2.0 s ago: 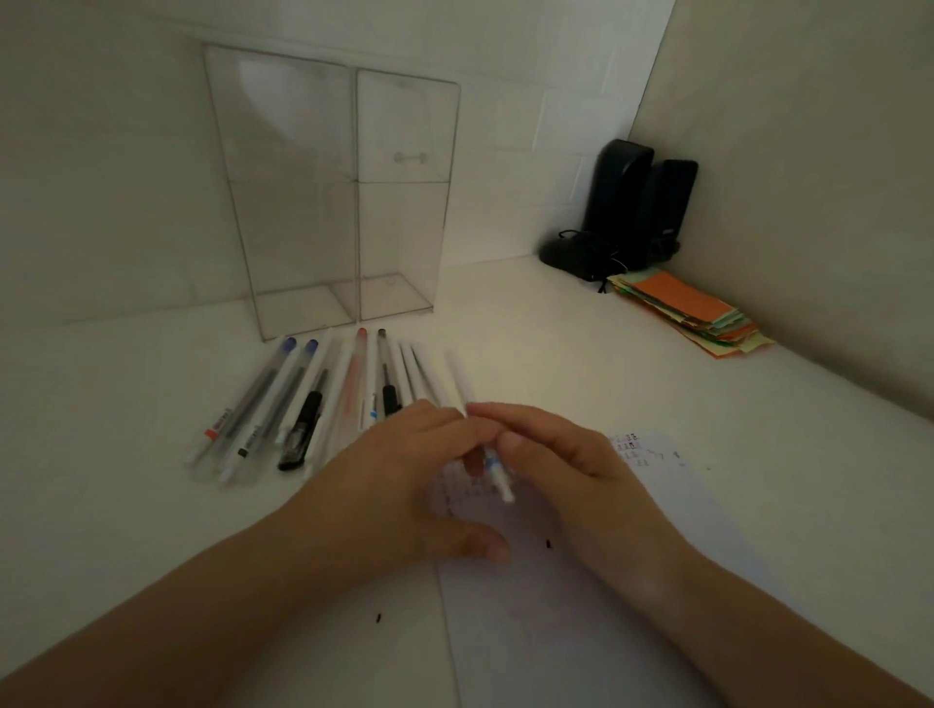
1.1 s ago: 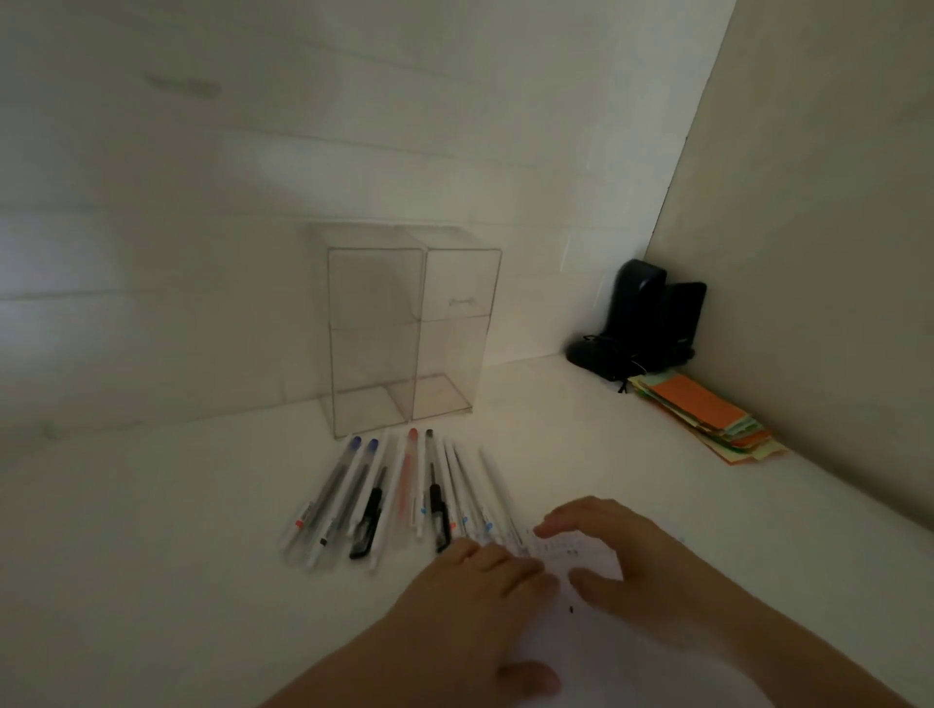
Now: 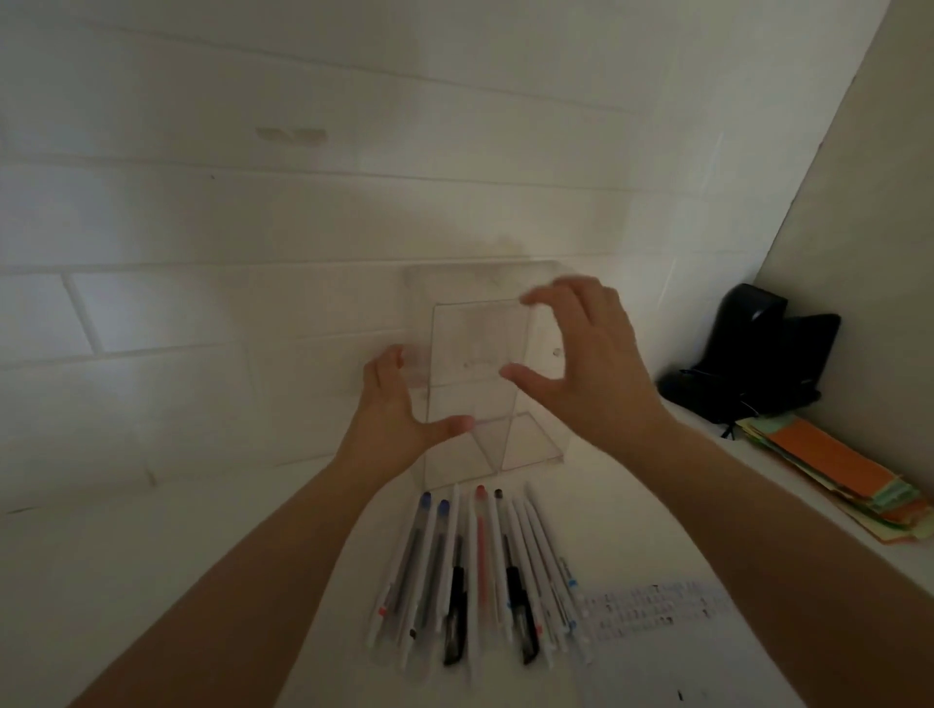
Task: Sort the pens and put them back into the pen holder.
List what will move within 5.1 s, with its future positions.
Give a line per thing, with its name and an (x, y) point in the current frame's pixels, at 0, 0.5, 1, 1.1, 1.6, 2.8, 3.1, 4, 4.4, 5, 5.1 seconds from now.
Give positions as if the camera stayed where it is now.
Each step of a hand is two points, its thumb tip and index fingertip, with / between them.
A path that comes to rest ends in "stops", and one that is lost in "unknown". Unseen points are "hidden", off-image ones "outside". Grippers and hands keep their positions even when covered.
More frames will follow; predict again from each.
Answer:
clear plastic pen holder: (492, 377) (493, 377) (503, 378) (504, 377) (528, 379) (572, 390) (570, 390) (565, 404) (561, 402) (573, 405) (573, 405)
left hand: (475, 422)/(405, 345) (470, 424)/(404, 343) (471, 425)/(413, 337) (470, 430)/(404, 335) (510, 409)/(439, 321) (535, 262)/(498, 209) (514, 196)/(500, 199) (490, 253)/(523, 267) (487, 255)/(517, 268) (493, 501)/(472, 441) (501, 552)/(463, 469)
right hand: (502, 371)/(520, 302) (492, 355)/(470, 242) (505, 194)/(525, 144) (512, 250)/(558, 177) (543, 292)/(562, 268) (599, 276)/(612, 262) (602, 216)/(634, 246) (619, 205)/(627, 253) (675, 200)/(622, 232) (622, 581)/(612, 531) (584, 626)/(588, 540)

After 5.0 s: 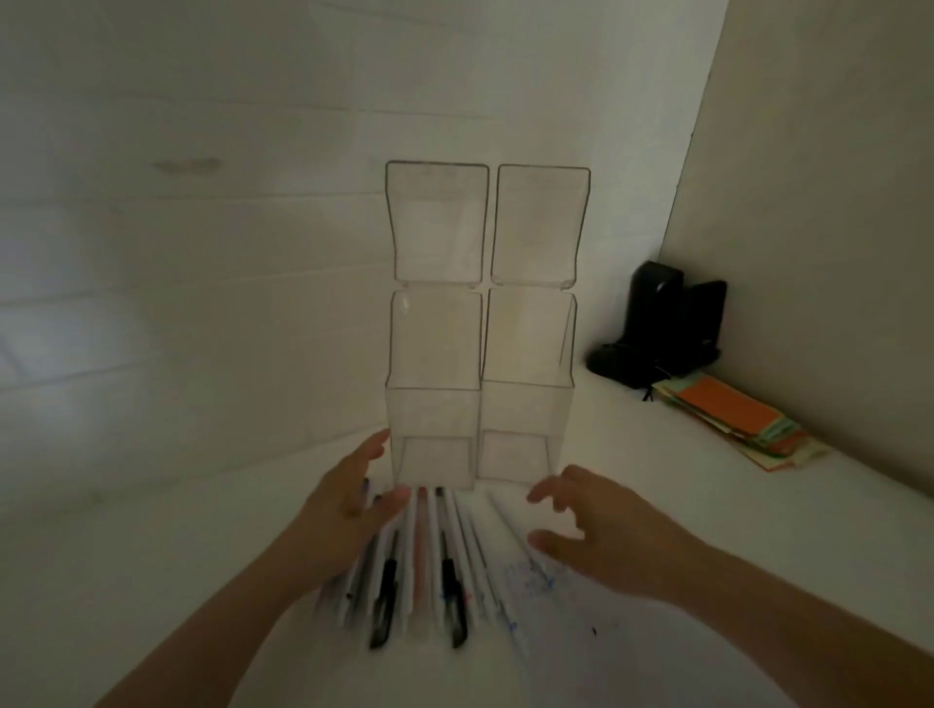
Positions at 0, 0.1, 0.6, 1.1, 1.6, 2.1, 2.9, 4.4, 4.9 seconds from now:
white pens with blue labels: (521, 543) (521, 543) (498, 521) (527, 560) (553, 578) (612, 348) (427, 446) stops
bunch of white pens: (483, 566) (483, 566) (483, 566) (493, 563) (498, 576) (460, 392) (414, 440) stops
white pen: hidden hidden hidden hidden hidden (403, 574) (403, 574) (486, 348) (441, 446)
bunch of white pens: (372, 569) (372, 569) (372, 569) (372, 569) (372, 569) (372, 569) (372, 569) (439, 606) (380, 303)
left hand: (409, 475)/(394, 427) (422, 519)/(390, 453) (425, 539)/(408, 489) (460, 597)/(503, 587) (511, 566)/(513, 560) (478, 388)/(481, 384) (392, 445)/(413, 443) (407, 591)/(428, 593) (382, 293)/(382, 284)
right hand: (524, 527)/(520, 489) (496, 571)/(504, 501) (498, 575)/(504, 516) (561, 584)/(503, 552) (577, 597)/(554, 587) (592, 349)/(594, 341) (429, 483)/(413, 477) (505, 337)/(500, 320) (441, 556)/(423, 545)

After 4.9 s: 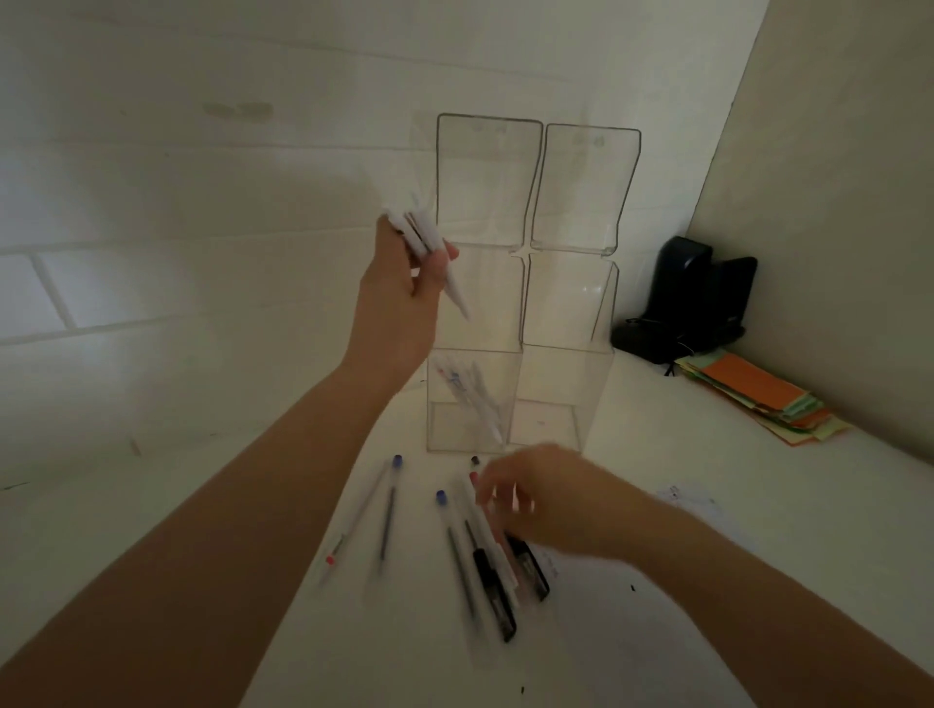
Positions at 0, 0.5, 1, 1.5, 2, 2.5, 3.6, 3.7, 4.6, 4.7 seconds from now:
bunch of white pens: (430, 258) (472, 399) (472, 399) hidden hidden hidden hidden hidden hidden hidden
white pen with red label: (353, 526) (353, 526) (362, 526) (384, 349) (477, 390) hidden hidden hidden hidden hidden
white pen with blue label: (490, 543) (480, 503) (467, 513) (537, 320) (485, 400) hidden hidden hidden hidden hidden
bunch of blue and black pens: (470, 565) (470, 565) (470, 565) (470, 565) (470, 565) (464, 589) (479, 528) (499, 443) (570, 383) (555, 371)
red and black pen pair: (514, 543) (514, 543) (514, 543) (514, 543) (514, 543) (515, 543) (555, 571) (627, 460) (600, 365) (591, 366)
left hand: (437, 246)/(435, 238) (444, 330)/(436, 289) (362, 555)/(363, 501) (356, 334)/(370, 321) (450, 345)/(481, 325) (386, 552)/(447, 527) (469, 528)/(508, 521) (489, 439)/(518, 429) (573, 326)/(598, 292) (570, 310)/(593, 281)
right hand: (488, 507)/(469, 497) (487, 569)/(503, 573) (478, 579)/(474, 545) (584, 304)/(565, 295) (522, 334)/(500, 321) (550, 560)/(490, 544) (548, 555)/(526, 551) (608, 455)/(588, 439) (588, 312)/(582, 301) (598, 299)/(589, 288)

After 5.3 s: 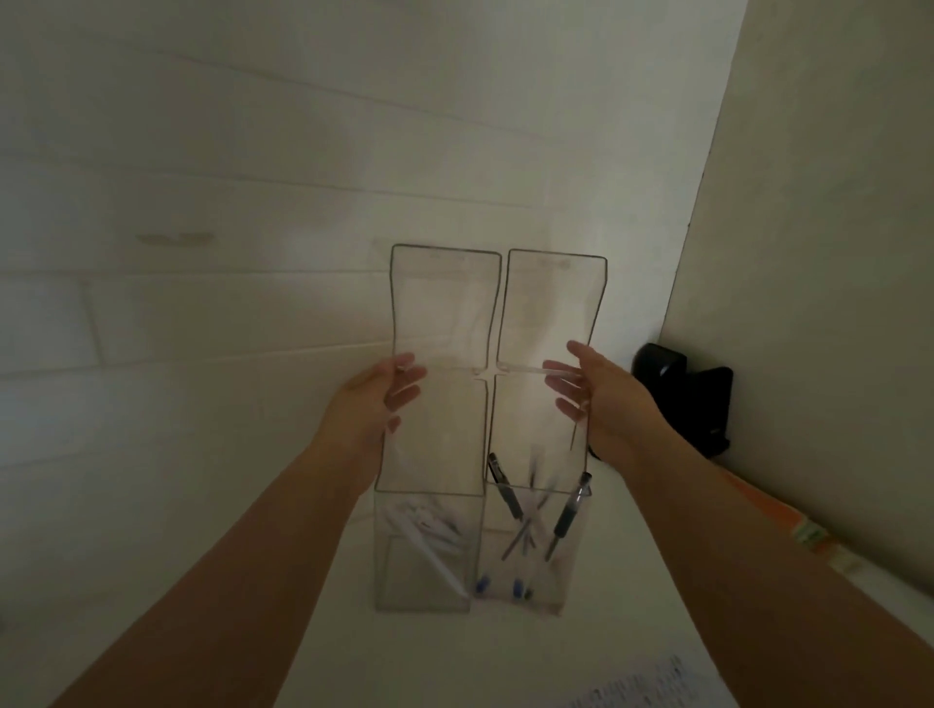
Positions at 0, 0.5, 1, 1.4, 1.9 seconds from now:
clear plastic pen holder: (485, 482) (490, 485) (490, 488) (459, 487) (407, 459)
left hand: (389, 360)/(422, 359) (396, 366)/(417, 359) (397, 492)/(414, 439) (404, 545)/(368, 475) (363, 518)/(320, 464)
right hand: (575, 349)/(556, 346) (587, 395)/(571, 364) (595, 447)/(574, 424) (550, 472)/(535, 438) (475, 446)/(475, 424)

